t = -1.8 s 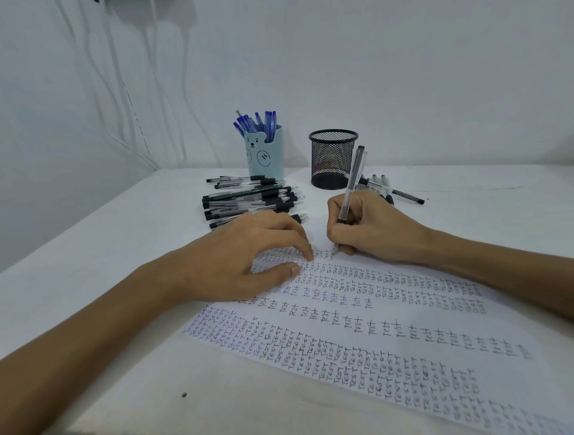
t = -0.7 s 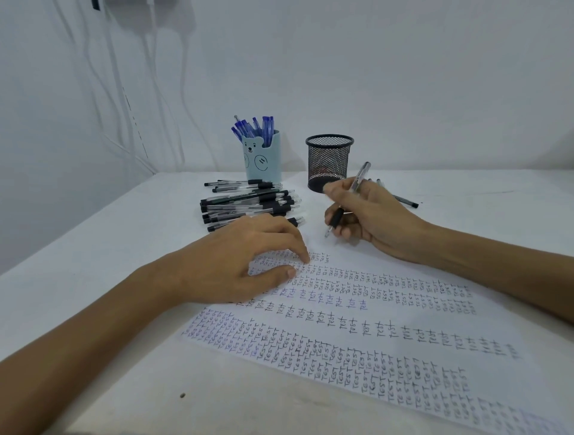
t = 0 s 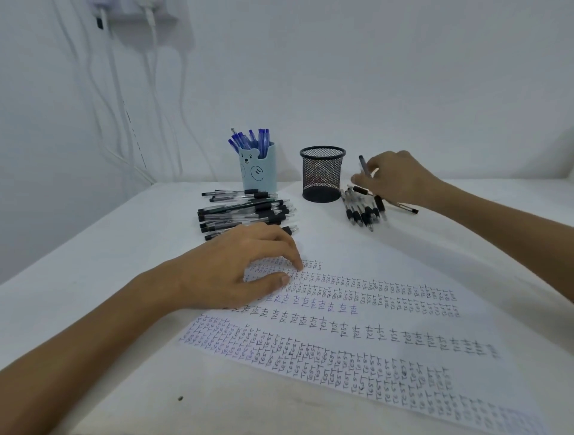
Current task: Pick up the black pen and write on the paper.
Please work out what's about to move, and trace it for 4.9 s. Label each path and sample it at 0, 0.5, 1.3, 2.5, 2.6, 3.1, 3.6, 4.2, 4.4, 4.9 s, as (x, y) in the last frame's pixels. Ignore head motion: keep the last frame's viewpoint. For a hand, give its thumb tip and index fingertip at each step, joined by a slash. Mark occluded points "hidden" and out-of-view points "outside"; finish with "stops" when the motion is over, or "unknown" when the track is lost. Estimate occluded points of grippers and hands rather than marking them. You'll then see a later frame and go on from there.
clear pen with black grip: (373, 186) (377, 207) (381, 207) (381, 207) (381, 207) (381, 207) hidden hidden hidden hidden
clear pen with black grip: (395, 204) (396, 198) (398, 191) (384, 210) (389, 210) stops
clear pen with black grip: hidden hidden hidden (266, 240) (265, 239) (271, 235) (318, 219) (348, 201) (346, 209) (346, 217)
sheet of paper with handwriting: (354, 333) (354, 333) (354, 333) (354, 333) (354, 333) (354, 333) (354, 333) (350, 331) (341, 332) (340, 332)
left hand: (289, 273)/(303, 267) (288, 275)/(303, 268) (290, 274)/(303, 267) (266, 249)/(267, 237) (267, 249)/(262, 241) (270, 237)/(271, 240) (278, 241)/(286, 245) (298, 288)/(304, 253) (291, 284)/(301, 250) (297, 288)/(311, 267)
right hand: (354, 176)/(374, 186) (366, 182)/(379, 199) (403, 190)/(401, 184) (370, 187)/(376, 190) (369, 182)/(371, 186) (296, 236)/(282, 218) (294, 224)/(335, 228) (318, 208)/(323, 232) (316, 225)/(313, 238) (319, 247)/(326, 252)

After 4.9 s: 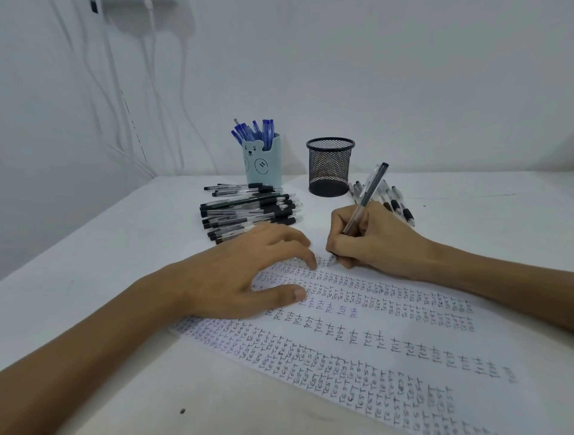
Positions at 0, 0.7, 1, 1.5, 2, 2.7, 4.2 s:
clear pen with black grip: (358, 213) (356, 212) (356, 210) (357, 210) (370, 198) (373, 184) hidden
clear pen with black grip: hidden hidden hidden hidden hidden (259, 229) (296, 217)
left hand: (306, 290)/(320, 266) (305, 291)/(321, 268) (304, 291)/(320, 268) (304, 290)/(320, 268) (291, 259)/(296, 252) (246, 228)/(248, 228) (265, 198)/(271, 209)
right hand: (329, 245)/(336, 250) (328, 245)/(338, 253) (328, 242)/(338, 251) (330, 241)/(341, 249) (336, 202)/(334, 223) (362, 149)/(351, 191) (288, 224)/(307, 224)

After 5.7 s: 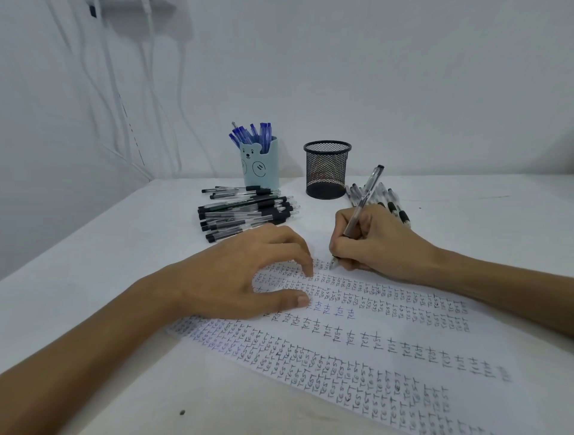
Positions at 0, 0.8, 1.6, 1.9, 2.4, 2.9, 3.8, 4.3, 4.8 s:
clear pen with black grip: (358, 213) (355, 215) (357, 211) (366, 203) (360, 213) (370, 192) hidden hidden hidden
clear pen with black grip: hidden hidden hidden hidden (257, 225) (254, 225) (270, 212) (300, 216) (360, 190)
left hand: (309, 297)/(316, 274) (310, 298)/(316, 274) (309, 296)/(316, 274) (288, 249)/(290, 245) (244, 228)/(251, 213) (234, 224)/(233, 218) (255, 219)/(259, 209) (272, 217)/(267, 200) (305, 279)/(311, 263)
right hand: (331, 248)/(341, 252) (330, 246)/(343, 252) (333, 243)/(345, 249) (340, 205)/(341, 230) (355, 190)/(347, 203) (347, 165)/(356, 183) (356, 171)/(360, 173) (282, 227)/(307, 224) (338, 170)/(333, 197)

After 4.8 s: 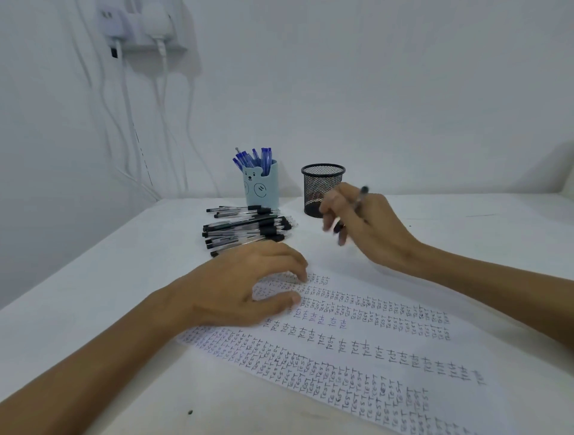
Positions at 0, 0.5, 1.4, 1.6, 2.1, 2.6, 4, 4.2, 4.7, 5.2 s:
clear pen with black grip: (351, 211) (355, 229) (355, 235) (353, 235) (353, 234) (353, 233) (354, 231) (363, 221) (372, 221) hidden
clear pen with black grip: hidden hidden hidden hidden hidden hidden (252, 244) (252, 244) (253, 242) (267, 231)
left hand: (301, 292)/(306, 278) (307, 312)/(314, 282) (307, 310)/(316, 284) (306, 309)/(317, 284) (306, 310)/(317, 285) (306, 309)/(317, 284) (231, 242)/(230, 233) (239, 244)/(232, 242) (241, 246)/(234, 249) (260, 232)/(257, 224)
right hand: (330, 194)/(327, 217) (338, 206)/(325, 243) (330, 264)/(338, 268) (330, 265)/(337, 269) (332, 262)/(343, 268) (332, 260)/(343, 266) (333, 227)/(339, 234) (339, 219)/(349, 227) (353, 202)/(364, 205) (338, 199)/(335, 199)

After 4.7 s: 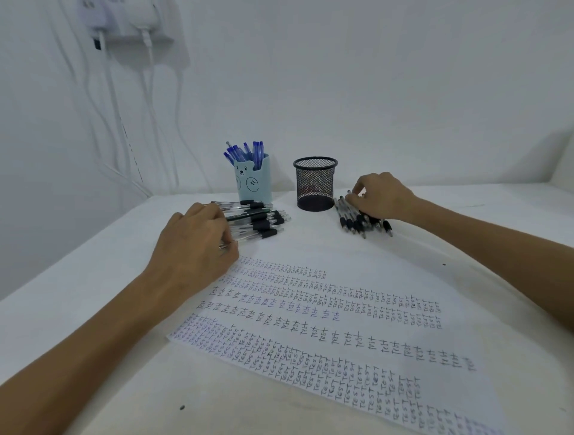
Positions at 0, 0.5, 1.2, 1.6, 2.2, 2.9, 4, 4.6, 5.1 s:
clear pen with black grip: (245, 237) (259, 225) (307, 207) (332, 201) (352, 213) (347, 226) (345, 223) (344, 221) (353, 216)
clear pen with black grip: hidden (241, 235) (254, 261) stops
left hand: (233, 241)/(225, 244) (251, 226)/(248, 218) (259, 231)/(271, 223) (286, 277)/(289, 261) (296, 295)/(310, 269) (298, 300)/(309, 269) (298, 299)/(309, 270) (297, 300)/(308, 270) (295, 291)/(308, 265)
right hand: (346, 195)/(357, 197) (331, 191)/(327, 192) (277, 215)/(321, 226) (317, 183)/(312, 213) (319, 228)/(325, 243) (324, 257)/(332, 264) (323, 255)/(333, 262) (324, 252)/(335, 259) (327, 225)/(332, 249)

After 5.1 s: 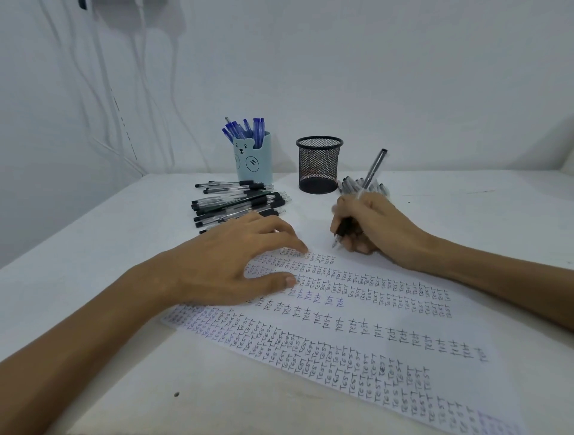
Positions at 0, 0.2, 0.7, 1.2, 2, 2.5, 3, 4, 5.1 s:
clear pen with black grip: (360, 198) (359, 198) (366, 181) (371, 194) hidden hidden hidden hidden hidden
clear pen with black grip: (254, 242) (254, 242) (255, 242) (255, 242) (266, 220) (281, 213) (357, 181) (368, 213) (368, 211)
left hand: (298, 275)/(311, 248) (283, 254)/(298, 234) (266, 239)/(265, 237) (265, 238)/(266, 238) (271, 219)/(251, 206) (270, 213)/(258, 212) (307, 286)/(318, 265) (310, 296)/(323, 270) (310, 296)/(325, 270)
right hand: (332, 207)/(336, 232) (333, 191)/(326, 217) (352, 161)/(340, 189) (361, 172)/(384, 183) (285, 221)/(271, 204) (278, 222)/(286, 221) (333, 172)/(339, 205) (337, 241)/(348, 248) (338, 237)/(351, 244)

